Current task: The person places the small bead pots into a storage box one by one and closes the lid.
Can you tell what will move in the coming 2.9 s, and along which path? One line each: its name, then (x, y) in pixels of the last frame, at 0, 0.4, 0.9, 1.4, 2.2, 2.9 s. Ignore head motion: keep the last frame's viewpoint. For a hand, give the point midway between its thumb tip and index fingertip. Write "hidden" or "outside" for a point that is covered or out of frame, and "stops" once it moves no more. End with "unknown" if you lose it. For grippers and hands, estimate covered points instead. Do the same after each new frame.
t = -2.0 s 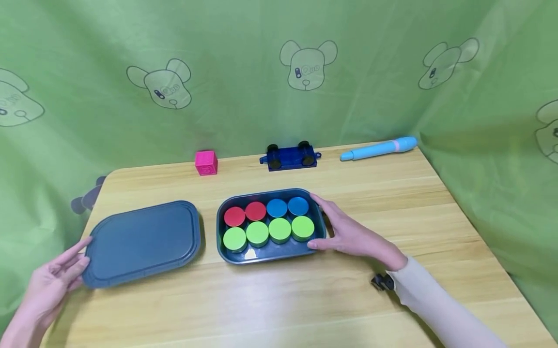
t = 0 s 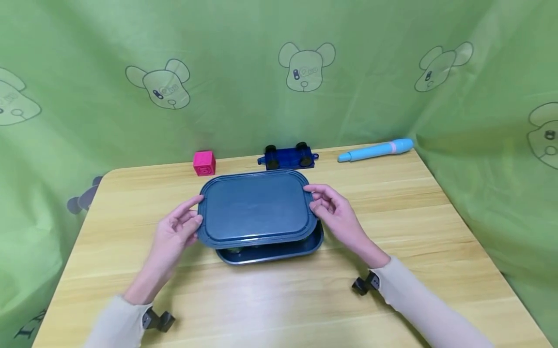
dark blue plastic box lid: (258, 208) (267, 201) (266, 202) (267, 219) (268, 225) (268, 225)
left hand: (217, 206) (227, 210) (222, 207) (234, 216) (242, 228) (198, 235)
right hand: (320, 196) (334, 191) (339, 198) (327, 203) (323, 218) (367, 211)

